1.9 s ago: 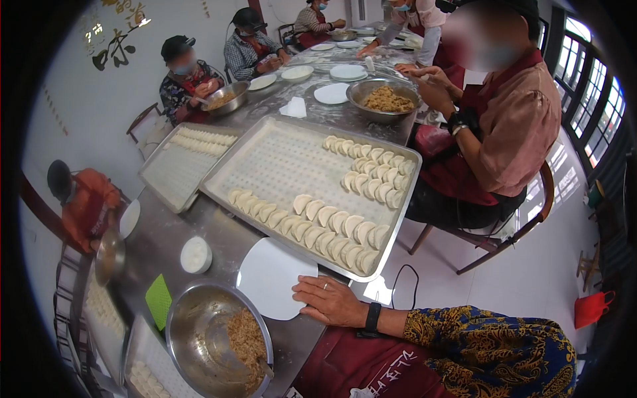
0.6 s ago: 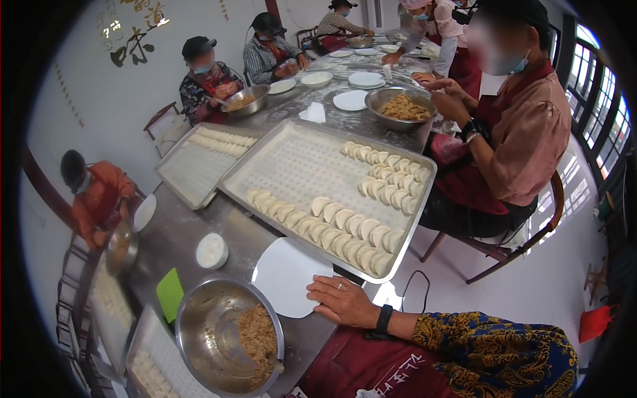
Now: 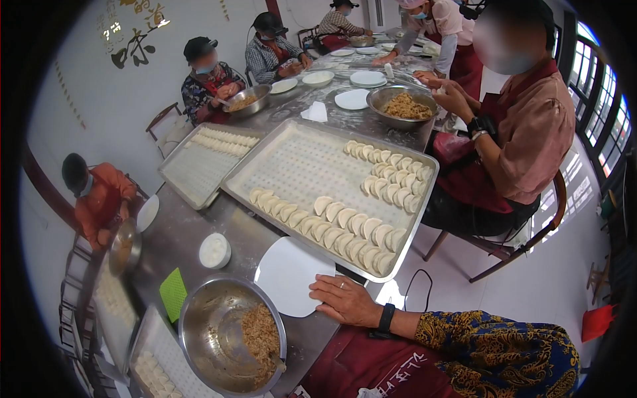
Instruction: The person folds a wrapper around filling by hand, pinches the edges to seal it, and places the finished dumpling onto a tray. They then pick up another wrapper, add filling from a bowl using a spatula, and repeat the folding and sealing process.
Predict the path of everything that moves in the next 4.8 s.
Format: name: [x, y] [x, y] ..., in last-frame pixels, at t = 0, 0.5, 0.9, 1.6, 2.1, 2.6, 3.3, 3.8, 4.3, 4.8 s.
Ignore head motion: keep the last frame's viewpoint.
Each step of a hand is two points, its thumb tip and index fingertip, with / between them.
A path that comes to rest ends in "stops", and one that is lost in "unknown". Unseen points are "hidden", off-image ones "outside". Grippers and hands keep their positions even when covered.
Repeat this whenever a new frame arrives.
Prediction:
right hand: [320, 307]/[315, 293] [323, 334]/[326, 328] [402, 370]/outside [506, 387]/outside [510, 354]/outside outside [422, 383]/outside [416, 353]/outside [413, 334]/[418, 391] [410, 276]/[413, 307]

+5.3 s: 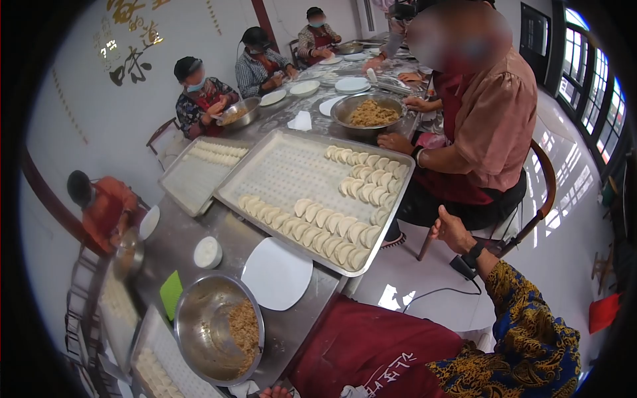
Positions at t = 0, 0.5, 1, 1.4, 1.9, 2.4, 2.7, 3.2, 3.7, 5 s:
left hand: [260, 394]/[269, 388] [260, 394]/[268, 388] [260, 394]/[268, 390] [263, 392]/[267, 389] [259, 391]/[264, 385] [256, 388]/[260, 380] stops
right hand: [443, 205]/[438, 225] [430, 182]/[426, 196] [407, 170]/[406, 179] [400, 157]/[399, 172] [400, 156]/[406, 162] [400, 158]/[407, 163] stops

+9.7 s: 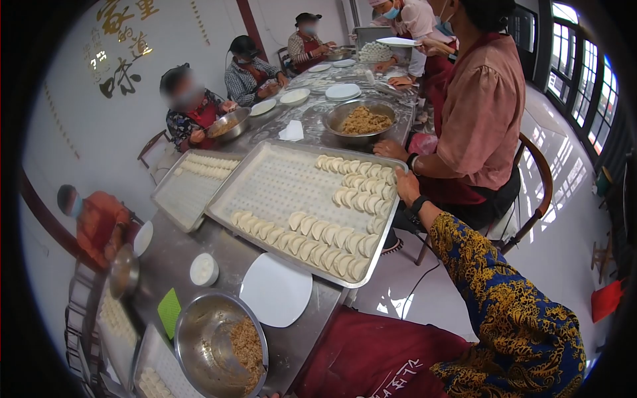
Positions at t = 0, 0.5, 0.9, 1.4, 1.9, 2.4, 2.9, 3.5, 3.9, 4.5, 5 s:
left hand: outside/[264, 396] outside/[264, 397] outside/[265, 396] outside/[265, 397] outside/[269, 393] [262, 394]/[263, 388] [258, 393]/[264, 389] stops
right hand: [397, 166]/[401, 172] [397, 166]/[400, 173] [397, 166]/[399, 173] [397, 166]/[400, 172] [396, 166]/[400, 173] [396, 171]/[397, 178] [369, 354]/[326, 331] [310, 368]/[236, 258] [318, 357]/[295, 334] [301, 395]/[264, 307] [295, 318]/[287, 320]

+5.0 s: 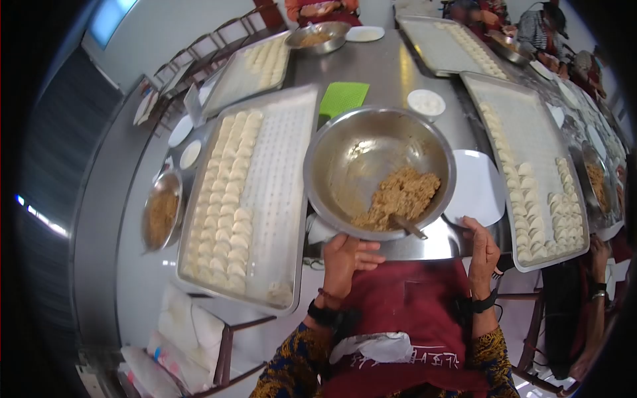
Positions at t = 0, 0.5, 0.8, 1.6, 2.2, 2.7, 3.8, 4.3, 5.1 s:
left hand: [353, 234]/[364, 236] [353, 233]/[365, 235] [354, 231]/[365, 234] [354, 231]/[364, 233] [354, 232]/[364, 232] [354, 230]/[365, 233] [379, 263]/[379, 256] [338, 272]/[356, 264] [325, 288]/[340, 273]
right hand: [475, 231]/[465, 224] [545, 369]/[587, 259] unknown

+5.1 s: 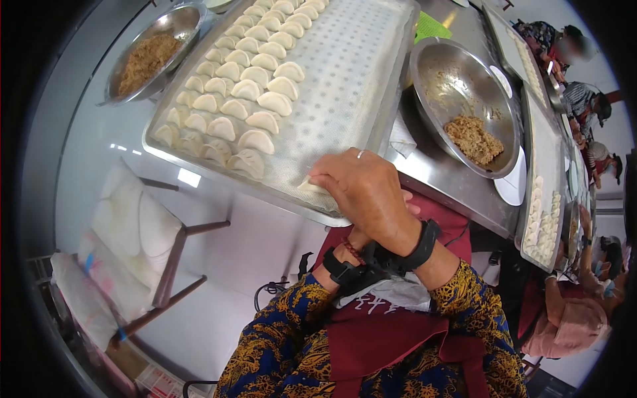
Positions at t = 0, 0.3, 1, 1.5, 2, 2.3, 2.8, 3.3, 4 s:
folded white dumpling: [312, 185] [377, 179] [452, 229] [456, 233] [461, 238] [457, 231] [461, 237] [465, 231] [472, 232]
left hand: [385, 201]/[404, 188] [411, 203]/[413, 191] [443, 184]/[469, 203] [462, 196]/[477, 217] [457, 193]/[475, 211] [447, 193]/[479, 213] [450, 198]/[485, 217] [457, 203]/[490, 217] [459, 202]/[492, 213]
right hand: [322, 179]/[324, 173] [389, 172]/[387, 162] [462, 238]/[469, 218] [460, 250]/[463, 246] [470, 247]/[475, 229] [465, 247]/[469, 233] [471, 239]/[474, 228] [477, 239]/[479, 234] [484, 239]/[491, 227]

